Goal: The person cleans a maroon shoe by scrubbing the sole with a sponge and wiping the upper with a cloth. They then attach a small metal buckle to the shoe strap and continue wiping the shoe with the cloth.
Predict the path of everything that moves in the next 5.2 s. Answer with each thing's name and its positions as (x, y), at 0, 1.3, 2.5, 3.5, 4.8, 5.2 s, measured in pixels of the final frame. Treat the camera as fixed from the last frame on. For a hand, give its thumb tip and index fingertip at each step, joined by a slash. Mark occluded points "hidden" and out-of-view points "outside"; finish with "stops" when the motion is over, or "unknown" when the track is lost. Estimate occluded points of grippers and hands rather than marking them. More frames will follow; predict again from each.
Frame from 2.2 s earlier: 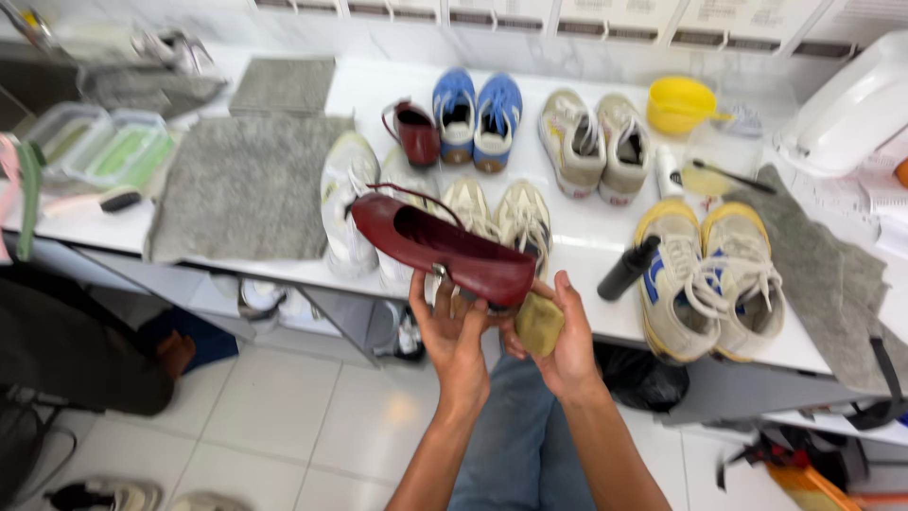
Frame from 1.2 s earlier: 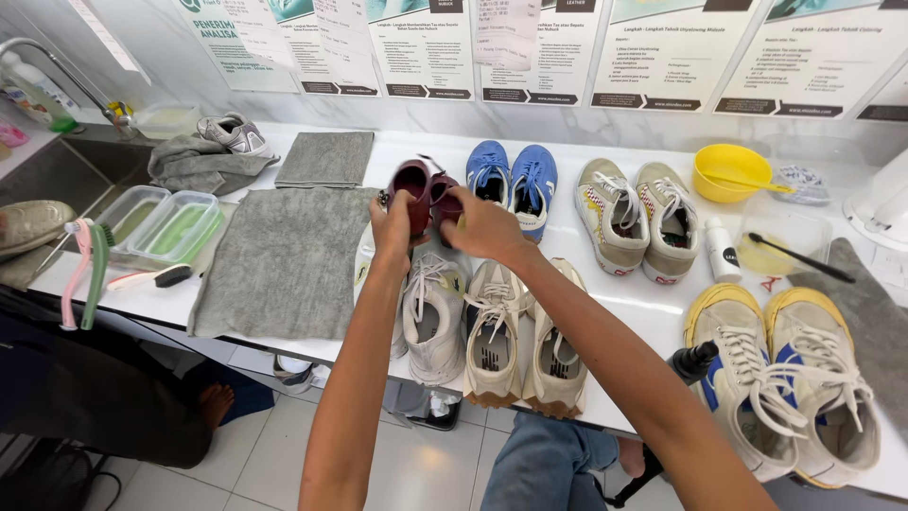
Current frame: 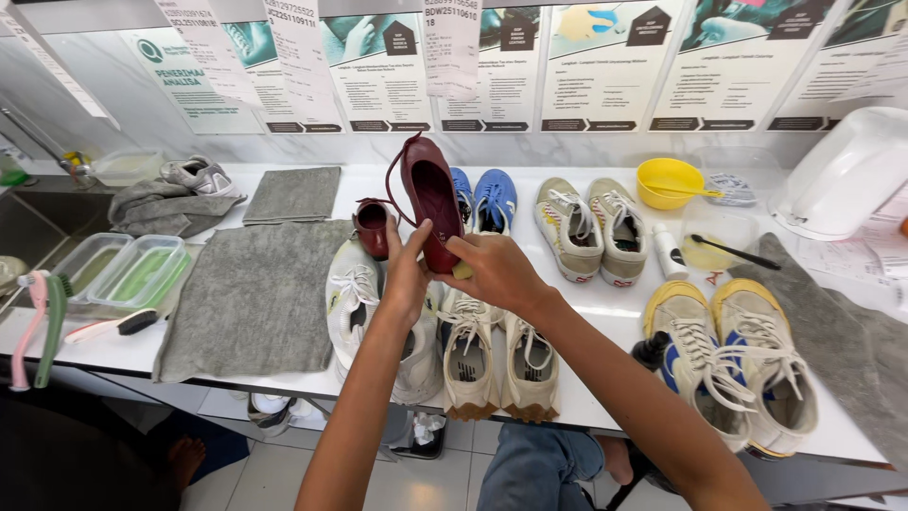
maroon flat shoe: (433, 203) outside outside outside (580, 500) (579, 504)
yellow sponge: (463, 270) outside outside (587, 498) outside (578, 489)
left hand: (429, 224)/(388, 221) outside (644, 460)/(678, 491) (587, 459)/(623, 457) (574, 462)/(601, 485) (581, 463)/(606, 483)
right hand: (443, 283)/(449, 262) outside outside (590, 501)/(593, 500) outside (581, 503)/(581, 501)

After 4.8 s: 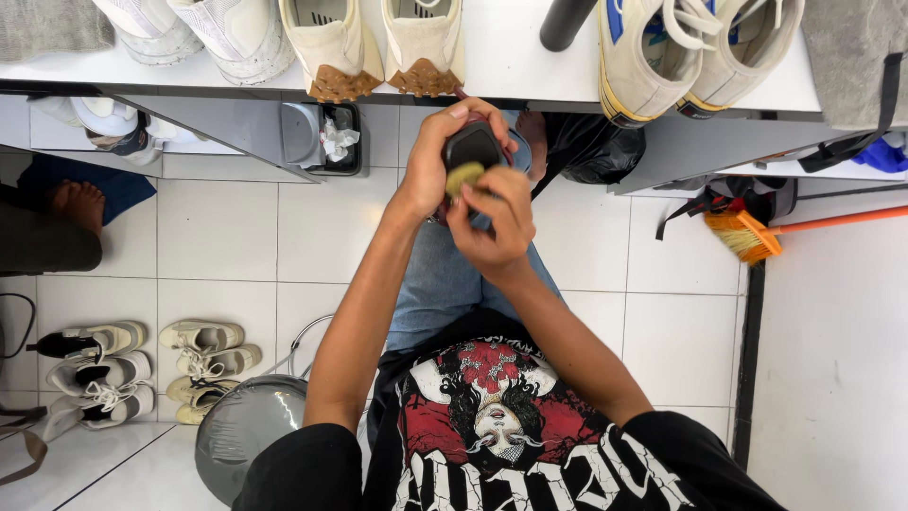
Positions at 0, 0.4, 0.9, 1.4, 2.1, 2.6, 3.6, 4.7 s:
maroon flat shoe: (470, 160) (468, 166) (472, 167) (462, 173) (458, 169) (459, 163) (477, 153) (505, 166)
yellow sponge: (464, 179) (467, 149) (481, 126) (478, 134) (478, 128) (486, 125) (485, 175) (520, 191)
left hand: (465, 118)/(499, 144) (474, 117)/(506, 142) (479, 121)/(509, 146) (467, 121)/(505, 139) (460, 118)/(499, 125) (464, 117)/(509, 117) (469, 104)/(514, 118) (508, 122)/(544, 133)
right hand: (463, 201)/(467, 201) (471, 164)/(471, 161) (484, 135)/(481, 131) (483, 146)/(478, 141) (484, 145)/(481, 142) (490, 138)/(488, 132) (484, 183)/(486, 185) (519, 198)/(521, 197)

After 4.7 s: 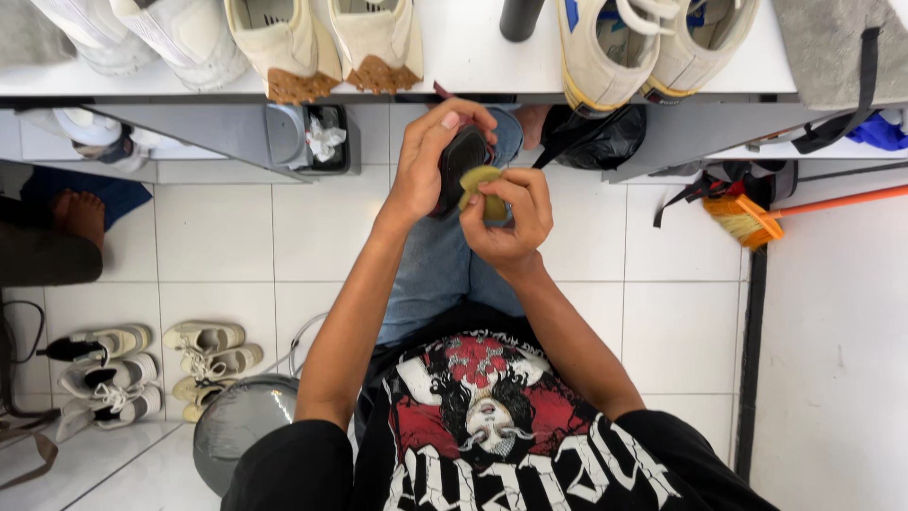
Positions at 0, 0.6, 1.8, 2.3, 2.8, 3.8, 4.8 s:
maroon flat shoe: (460, 165) (468, 152) (437, 153) (449, 159) (461, 161) (444, 166) (414, 217)
yellow sponge: (481, 189) (465, 171) (441, 192) (483, 123) (492, 121) (478, 143) (467, 250)
left hand: (458, 120)/(499, 129) (469, 125)/(502, 141) (382, 109)/(462, 130) (432, 125)/(473, 130) (453, 139)/(484, 132) (467, 161)/(464, 129) (383, 194)/(417, 158)
right hand: (481, 195)/(482, 194) (467, 178)/(464, 182) (433, 208)/(441, 207) (476, 119)/(484, 131) (497, 130)/(496, 146) (478, 162)/(480, 149) (470, 265)/(467, 260)

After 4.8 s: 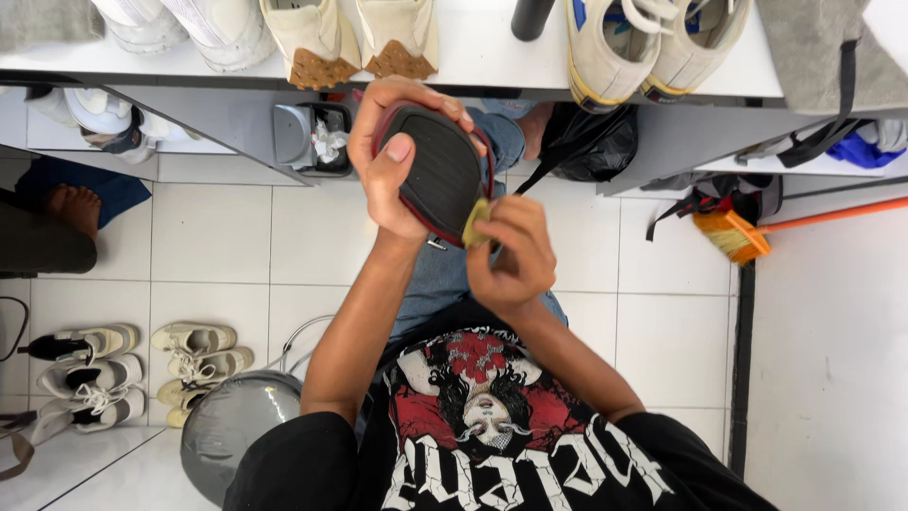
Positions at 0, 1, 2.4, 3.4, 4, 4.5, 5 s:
maroon flat shoe: (437, 175) (436, 178) (512, 172) (434, 172) (426, 168) (438, 177) (428, 171)
yellow sponge: (478, 223) (477, 223) (573, 73) (450, 189) (448, 214) (446, 195) (442, 200)
left hand: (411, 146)/(440, 121) (405, 162)/(430, 130) (505, 222)/(495, 158) (416, 124)/(428, 145) (386, 114)/(418, 132) (414, 140)/(429, 152) (396, 145)/(406, 160)
right hand: (481, 237)/(478, 232) (480, 240)/(477, 238) (585, 95)/(597, 69) (463, 203)/(448, 203) (451, 234)/(460, 229) (447, 208)/(452, 211) (442, 220)/(447, 223)

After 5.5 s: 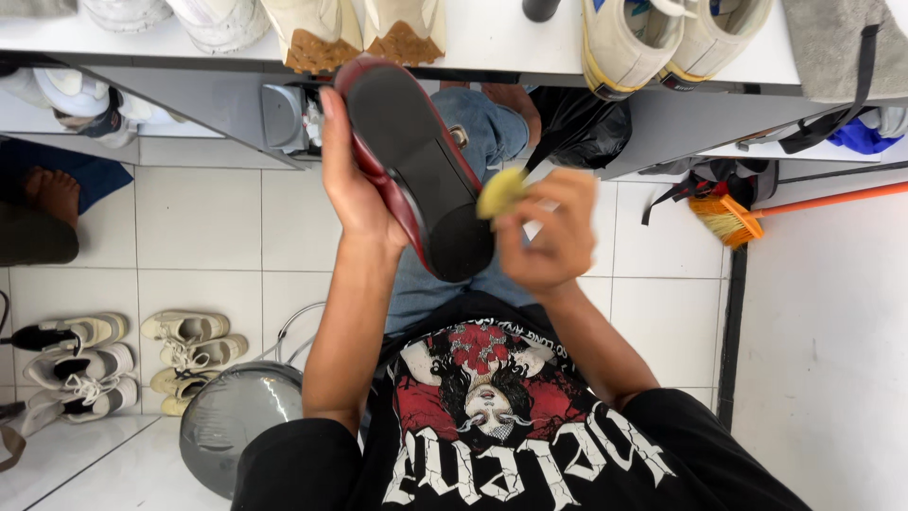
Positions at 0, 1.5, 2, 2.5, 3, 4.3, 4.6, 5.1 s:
maroon flat shoe: (414, 170) (410, 169) (397, 172) (411, 160) (423, 160) (399, 130) (403, 135) (405, 168)
yellow sponge: (501, 194) (463, 204) (437, 138) (437, 216) (412, 212) (461, 214) (466, 190) (472, 168)
left hand: (327, 103)/(395, 101) (370, 135)/(384, 150) (396, 137)/(388, 156) (379, 87)/(388, 122) (380, 94)/(433, 103) (380, 107)/(381, 69) (389, 118)/(390, 74) (416, 156)/(416, 135)
right hand: (511, 216)/(517, 226) (466, 234)/(475, 233) (430, 175)/(437, 185) (465, 229)/(455, 232) (436, 230)/(430, 228) (455, 218)/(457, 216) (461, 200)/(472, 199) (476, 172)/(479, 164)

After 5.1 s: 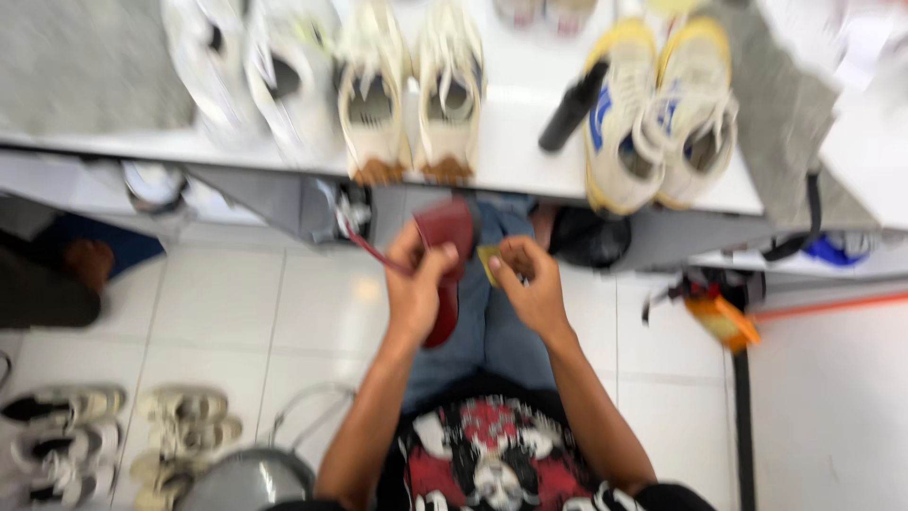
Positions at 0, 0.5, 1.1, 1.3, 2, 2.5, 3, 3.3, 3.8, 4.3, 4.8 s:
maroon flat shoe: (444, 263) (443, 274) (413, 231) (410, 221) (388, 201) (380, 197) (541, 225) (583, 206) (534, 167) (523, 144) (524, 131)
yellow sponge: (491, 263) (502, 161) outside outside outside outside outside outside outside hidden hidden
small metal buckle: hidden hidden hidden hidden hidden hidden hidden hidden (514, 208) (515, 186) (531, 191)
left hand: (455, 254)/(456, 237) (460, 276)/(471, 261) (424, 249)/(434, 237) (417, 239)/(432, 223) (387, 195)/(378, 215) (347, 157)/(348, 210) (373, 170)/(395, 112) (465, 199)/(484, 166) (513, 221)/(543, 209) (513, 196)/(538, 190) (525, 198)/(534, 185)
right hand: (497, 268)/(500, 261) (511, 164)/(514, 154) outside outside outside (385, 301)/(362, 151) (508, 285)/(552, 199) (522, 238)/(601, 168) (504, 195)/(545, 162) (491, 194)/(531, 153) (496, 219)/(554, 157)

